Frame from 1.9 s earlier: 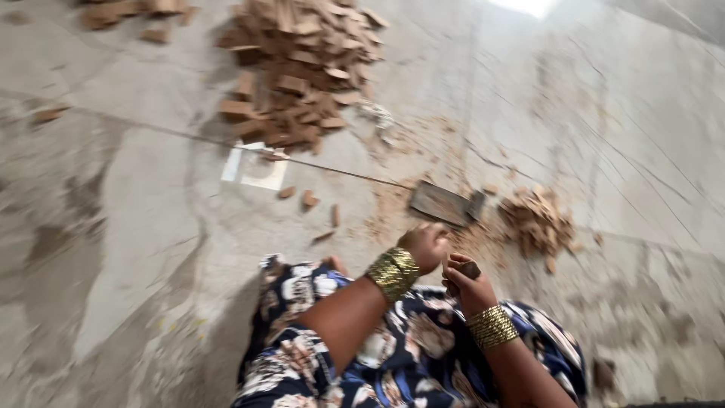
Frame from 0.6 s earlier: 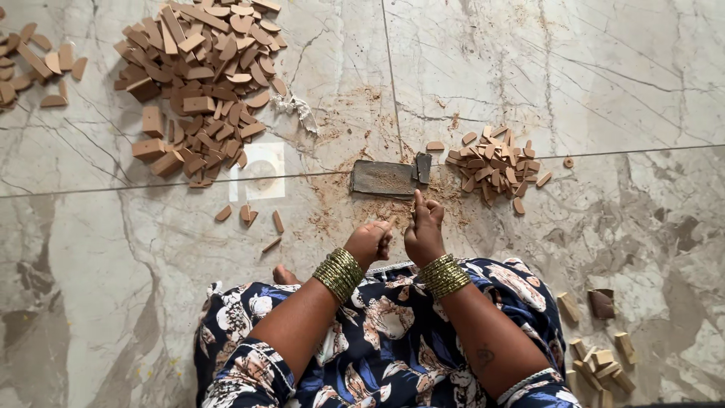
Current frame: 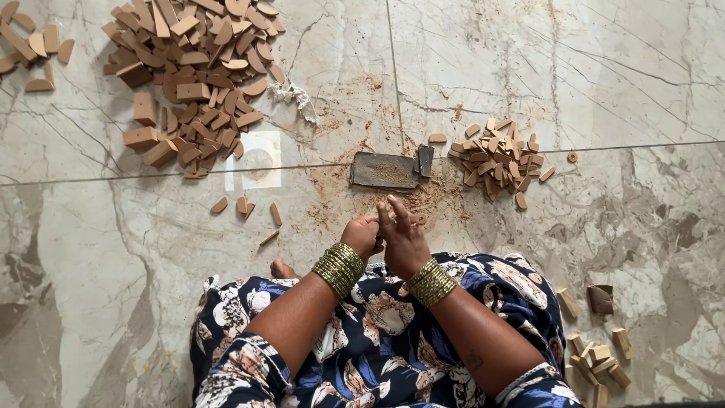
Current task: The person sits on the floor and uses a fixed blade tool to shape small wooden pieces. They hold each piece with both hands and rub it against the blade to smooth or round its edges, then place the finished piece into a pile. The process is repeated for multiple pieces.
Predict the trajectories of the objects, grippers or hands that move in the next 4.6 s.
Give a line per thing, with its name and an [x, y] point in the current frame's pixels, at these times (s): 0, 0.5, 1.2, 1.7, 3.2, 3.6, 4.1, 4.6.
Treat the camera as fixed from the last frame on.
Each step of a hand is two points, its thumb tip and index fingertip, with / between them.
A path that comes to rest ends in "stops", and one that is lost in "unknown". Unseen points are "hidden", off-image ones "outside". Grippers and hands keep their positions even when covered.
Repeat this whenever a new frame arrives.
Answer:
small folded sandpaper pad: [390, 215] [392, 218] hidden hidden hidden [394, 215] [408, 210] [410, 211]
right hand: [398, 237]/[381, 205] [391, 236]/[382, 201] [392, 238]/[375, 207] [387, 232]/[381, 213] [392, 235]/[381, 205] [396, 231]/[392, 212] [401, 208]/[394, 202] [398, 211]/[394, 206]

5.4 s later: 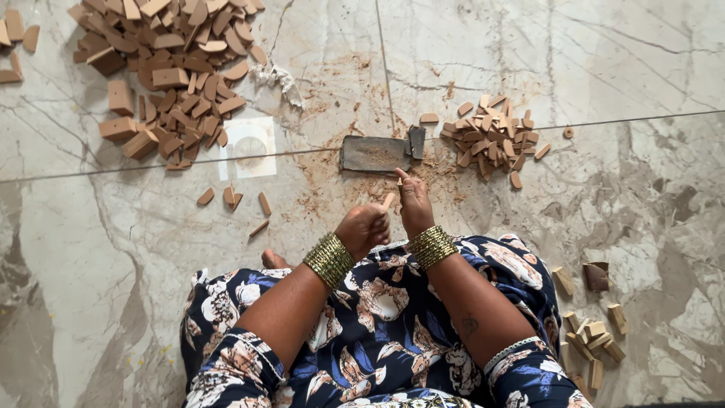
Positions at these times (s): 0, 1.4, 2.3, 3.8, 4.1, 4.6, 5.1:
small folded sandpaper pad: [400, 185] [409, 187] [400, 185] [417, 184] [511, 151] hidden hidden
small rounded wooden piece: [389, 201] [395, 211] [383, 210] [399, 198] [500, 140] hidden hidden
small rounded wooden piece: [258, 229] [258, 229] [258, 229] [258, 229] [258, 229] [258, 229] [281, 222]
left hand: [381, 207]/[370, 224] [388, 224]/[377, 232] [382, 212]/[372, 220] [393, 205]/[393, 220] [386, 198]/[390, 208] [389, 166]/[379, 172] [420, 174]/[422, 171]
right hand: [407, 178]/[396, 169] [397, 181]/[395, 179] [402, 174]/[398, 170] [399, 185]/[401, 180] [496, 139]/[504, 133] [356, 196]/[350, 192] [312, 214]/[310, 210]

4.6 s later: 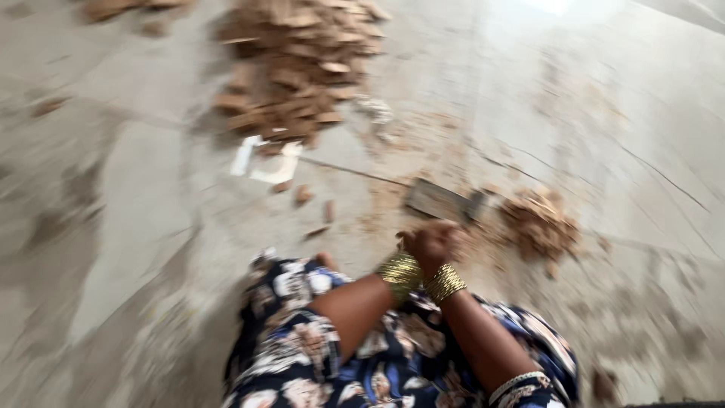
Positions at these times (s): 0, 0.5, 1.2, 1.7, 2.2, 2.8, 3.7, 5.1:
small folded sandpaper pad: hidden hidden [440, 261] [404, 242] [404, 242] [414, 232] hidden [419, 231]
small rounded wooden piece: [316, 232] [335, 233] hidden hidden hidden [411, 240] hidden [421, 248]
left hand: [447, 218]/[435, 219] [477, 233]/[477, 232] [422, 253]/[416, 263] [381, 243]/[379, 256] [380, 239]/[377, 250] [392, 232]/[388, 247] [392, 233]/[391, 248] [401, 241]/[398, 258]
right hand: [400, 234]/[396, 227] [353, 235]/[351, 232] [433, 258]/[431, 250] [403, 263]/[395, 229] [402, 244]/[396, 220] [415, 239]/[401, 225] [415, 234]/[404, 220] [420, 242]/[423, 220]

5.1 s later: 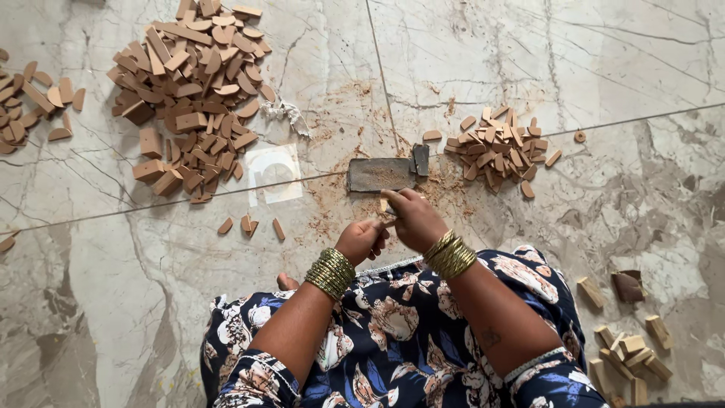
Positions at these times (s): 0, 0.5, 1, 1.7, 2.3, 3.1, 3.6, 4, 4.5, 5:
small folded sandpaper pad: [387, 205] [382, 200] [384, 199] [388, 204] [404, 196] [377, 209] [380, 207] [385, 203] [373, 211] [378, 207]
small rounded wooden piece: [387, 224] [375, 213] [372, 208] [381, 210] [378, 202] [370, 214] [375, 211] stops
left hand: [378, 221]/[383, 238] [369, 220]/[376, 231] [367, 217]/[366, 217] [375, 218]/[376, 220] [372, 211]/[376, 217] [367, 211]/[367, 225] [368, 208]/[365, 224] [378, 212]/[383, 209] [366, 211]/[369, 201] [368, 209]/[369, 202]
right hand: [393, 216]/[387, 193] [386, 200]/[369, 181] [391, 202]/[378, 185] [399, 206]/[384, 195] [410, 209]/[405, 185] [384, 208]/[369, 198] [387, 205]/[375, 197] stops

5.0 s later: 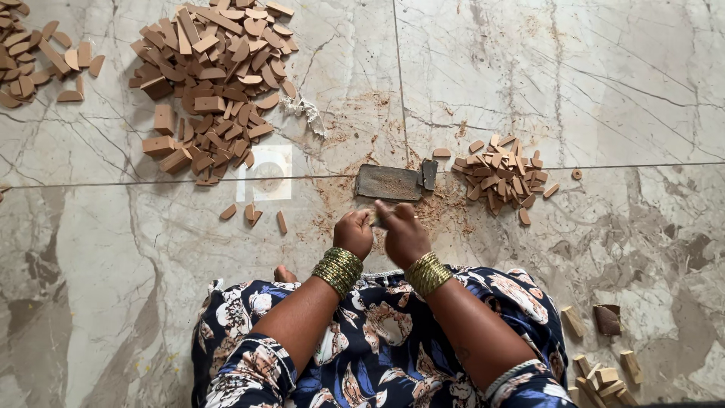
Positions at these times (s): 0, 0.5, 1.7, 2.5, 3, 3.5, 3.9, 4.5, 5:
small folded sandpaper pad: [379, 216] [387, 215] [406, 205] [403, 211] [414, 207] [402, 211] [385, 221] hidden hidden
small rounded wooden piece: [378, 215] [377, 214] [387, 218] [383, 219] [383, 224] [374, 232] [374, 233] [392, 284] hidden
left hand: [370, 216]/[372, 210] [374, 218]/[376, 214] [380, 224]/[384, 226] [384, 227]/[387, 228] [379, 225]/[389, 226] [371, 229]/[381, 228] [374, 232]/[382, 233] [364, 227]/[366, 219] [372, 223]/[373, 218]
right hand: [391, 217]/[377, 202] [397, 216]/[386, 201] [405, 214]/[405, 186] [405, 218]/[402, 200] [416, 225]/[420, 191] [408, 233]/[400, 201] [384, 226]/[371, 214] [382, 258]/[393, 257] [389, 281]/[386, 266]

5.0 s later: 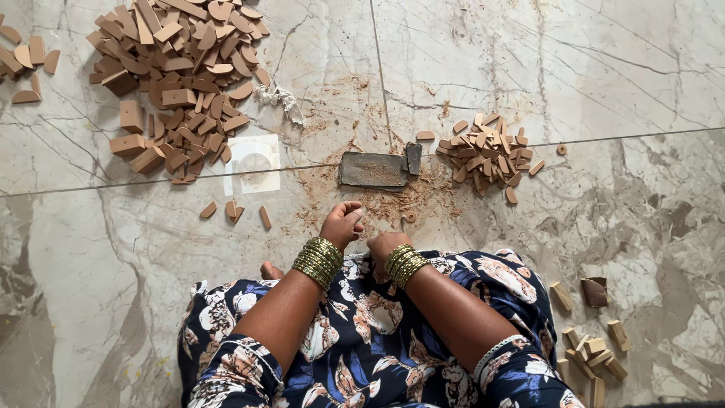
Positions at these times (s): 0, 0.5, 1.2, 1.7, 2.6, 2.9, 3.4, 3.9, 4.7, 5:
small folded sandpaper pad: hidden hidden hidden [452, 170] hidden hidden hidden [407, 215] [395, 199] [395, 197]
small rounded wooden piece: [265, 218] [265, 218] [265, 218] [265, 218] [265, 218] [265, 218] hidden hidden [376, 213] [373, 212]
left hand: [361, 210]/[362, 205] [355, 218]/[356, 215] [346, 215]/[348, 214] [401, 184]/[410, 175] [409, 223]/[412, 217] [420, 211]/[424, 203] [422, 200]/[426, 194] [394, 209]/[394, 204] [374, 209]/[382, 211] [371, 208]/[380, 209]
right hand: [382, 267]/[378, 252] [374, 263]/[375, 256] [371, 273]/[365, 254] [441, 174]/[443, 164] [390, 213]/[388, 205] [307, 221]/[310, 209] [408, 223]/[403, 214] [393, 219]/[392, 213] [400, 212]/[382, 190] [402, 207]/[385, 189]

